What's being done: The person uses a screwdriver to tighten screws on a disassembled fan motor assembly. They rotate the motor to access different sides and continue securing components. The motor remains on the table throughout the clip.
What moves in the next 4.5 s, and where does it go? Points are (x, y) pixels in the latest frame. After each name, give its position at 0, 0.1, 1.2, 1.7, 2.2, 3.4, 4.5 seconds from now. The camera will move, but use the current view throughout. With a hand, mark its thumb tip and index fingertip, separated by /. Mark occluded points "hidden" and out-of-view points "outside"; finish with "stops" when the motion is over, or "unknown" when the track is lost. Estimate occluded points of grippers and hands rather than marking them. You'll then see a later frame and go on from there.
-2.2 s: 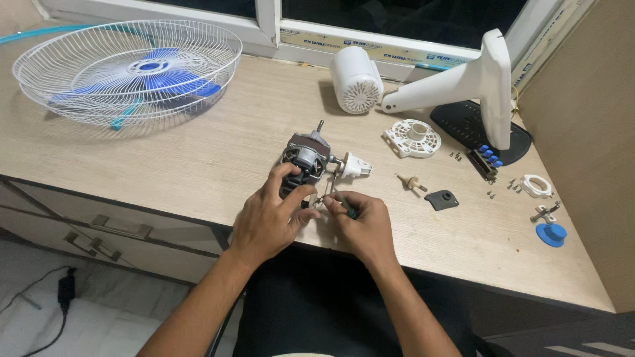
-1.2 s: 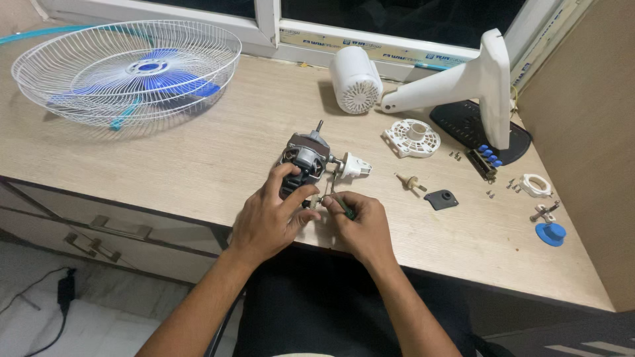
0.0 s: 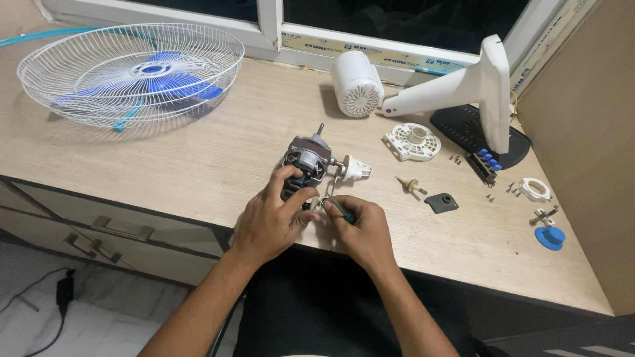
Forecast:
green-handled screwdriver: (342, 210) (343, 210) (345, 212) (340, 213) (345, 212) (371, 202) (376, 205)
small dark wide-head screw: (321, 202) (322, 202) (322, 203) (320, 202) (322, 203) (342, 202) (355, 204)
right hand: (325, 205)/(324, 207) (326, 205)/(325, 205) (328, 204)/(326, 206) (324, 206)/(323, 200) (328, 206)/(326, 205) (353, 200)/(347, 202) (355, 211)/(358, 204)

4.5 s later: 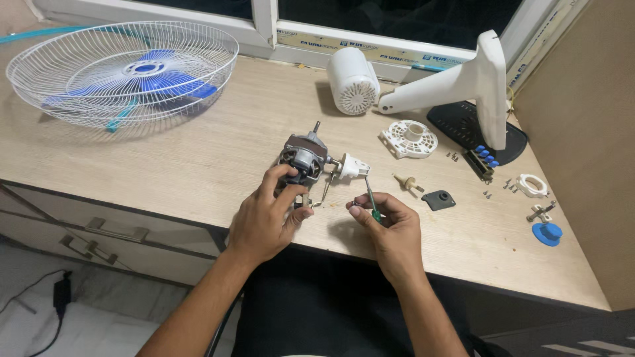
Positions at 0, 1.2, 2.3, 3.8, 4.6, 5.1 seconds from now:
green-handled screwdriver: (373, 204) (380, 219) (516, 209) (518, 211) (332, 213) (350, 209)
round beige plastic gear: (304, 201) (308, 201) (309, 200) (384, 208) stops
small dark wide-head screw: (351, 203) hidden hidden hidden (501, 214) (501, 214)
left hand: (315, 210)/(301, 193) (320, 217)/(305, 190) (319, 219)/(308, 188) (298, 177)/(291, 161) (296, 191)/(293, 178) (301, 191)/(294, 179)
right hand: (352, 210)/(354, 203) (373, 222)/(372, 213) (505, 211)/(517, 214) (505, 200)/(513, 211) (326, 217)/(329, 193) (340, 203)/(342, 185)

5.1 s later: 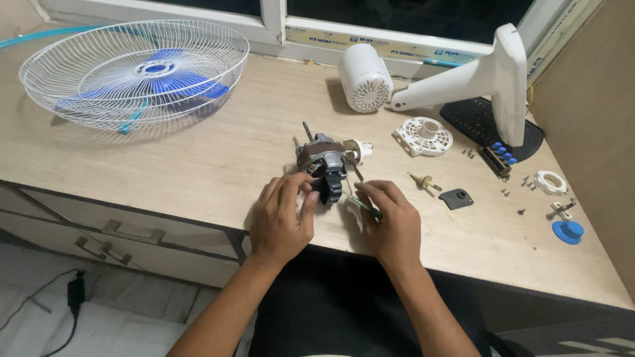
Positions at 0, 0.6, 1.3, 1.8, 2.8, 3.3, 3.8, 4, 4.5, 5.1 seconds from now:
green-handled screwdriver: (366, 208) (356, 209) (386, 181) (380, 164) (377, 165) (377, 157) (385, 157) (386, 156) (378, 163) (373, 164)
left hand: (317, 191)/(309, 178) (323, 203)/(314, 183) (326, 201)/(308, 186) (321, 201)/(309, 183) (321, 199)/(308, 179) (319, 198)/(306, 177) (317, 198)/(307, 178) (316, 198)/(306, 178) (316, 198)/(305, 177) (321, 199)/(301, 186)
right hand: (356, 203)/(358, 184) (352, 210)/(353, 199) (376, 183)/(376, 164) (373, 177)/(364, 150) (359, 172)/(366, 147) (361, 179)/(367, 136) (368, 165)/(374, 145) (369, 164)/(376, 150) (368, 175)/(363, 148) (367, 174)/(360, 150)

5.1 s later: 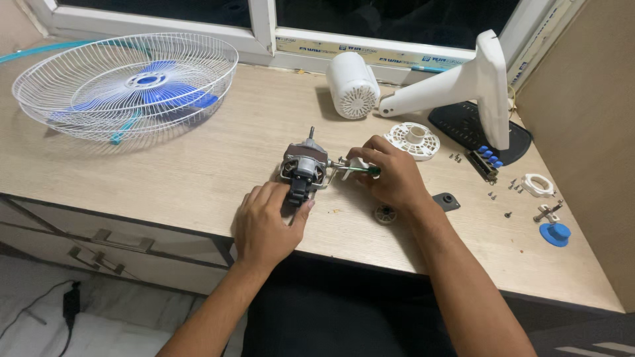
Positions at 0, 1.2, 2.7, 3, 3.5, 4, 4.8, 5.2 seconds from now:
green-handled screwdriver: (361, 170) (359, 177) (369, 154) (367, 162) (382, 155) (415, 210) (447, 200) (445, 201)
round beige plastic gear: (385, 213) (385, 213) (385, 213) (385, 213) (385, 213) (383, 210) (426, 205) (422, 207)
left hand: (310, 204)/(290, 191) (299, 208)/(302, 209) (301, 209)/(297, 205) (295, 209)/(297, 204) (317, 209)/(292, 195) (311, 195)/(286, 183) (310, 200)/(291, 192) (312, 200)/(293, 192)
right hand: (356, 179)/(348, 156) (361, 175)/(361, 162) (361, 159)/(362, 149) (358, 163)/(355, 154) (367, 151)/(365, 142) (393, 200)/(401, 188) (430, 204)/(421, 201) (431, 207)/(420, 202)

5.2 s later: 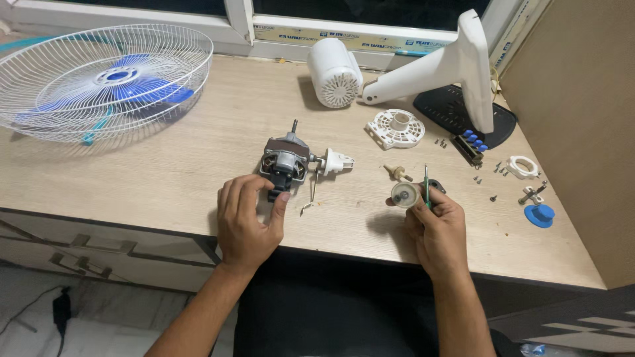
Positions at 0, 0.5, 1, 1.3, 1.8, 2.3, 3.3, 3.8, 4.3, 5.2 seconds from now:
green-handled screwdriver: (427, 188) (425, 188) (395, 198) (362, 195) (327, 188) (348, 187) (326, 196) (324, 192) (329, 191) (322, 191)
round beige plastic gear: (405, 195) (401, 196) (374, 203) (338, 200) (304, 198) (288, 204) (295, 203) stops
left hand: (289, 194)/(270, 187) (286, 197)/(272, 188) (281, 200)/(271, 188) (271, 207)/(269, 190) (306, 212)/(295, 185) (299, 208)/(290, 189) (305, 215)/(293, 188) (307, 212)/(299, 187) (300, 207)/(299, 186) (298, 207)/(297, 187)
right hand: (412, 195)/(401, 190) (410, 195)/(401, 195) (382, 205)/(376, 195) (346, 198)/(339, 189) (313, 192)/(310, 188) (328, 186)/(325, 178) (308, 202)/(307, 191) (310, 200)/(308, 189) (308, 198)/(314, 186) (309, 197)/(315, 185)

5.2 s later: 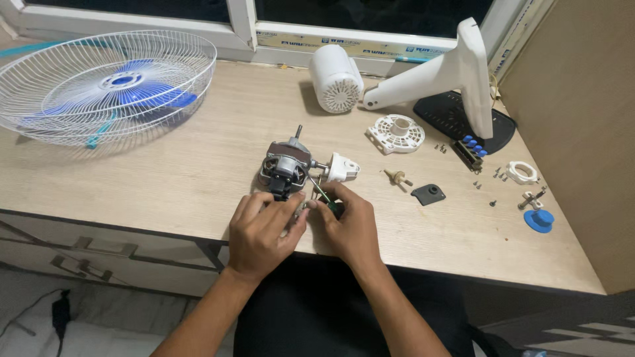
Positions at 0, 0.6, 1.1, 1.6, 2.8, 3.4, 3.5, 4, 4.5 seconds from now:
green-handled screwdriver: (325, 196) (526, 207) (522, 206) (516, 206) (342, 212) (332, 210) stops
small dark wide-head screw: (493, 203) (492, 203) (491, 204) hidden (319, 211) (308, 207) stops
right hand: (312, 202)/(318, 190) (491, 200)/(498, 197) (496, 202)/(504, 201) (490, 206)/(498, 203) (322, 213)/(326, 210) (310, 219)/(311, 209) stops

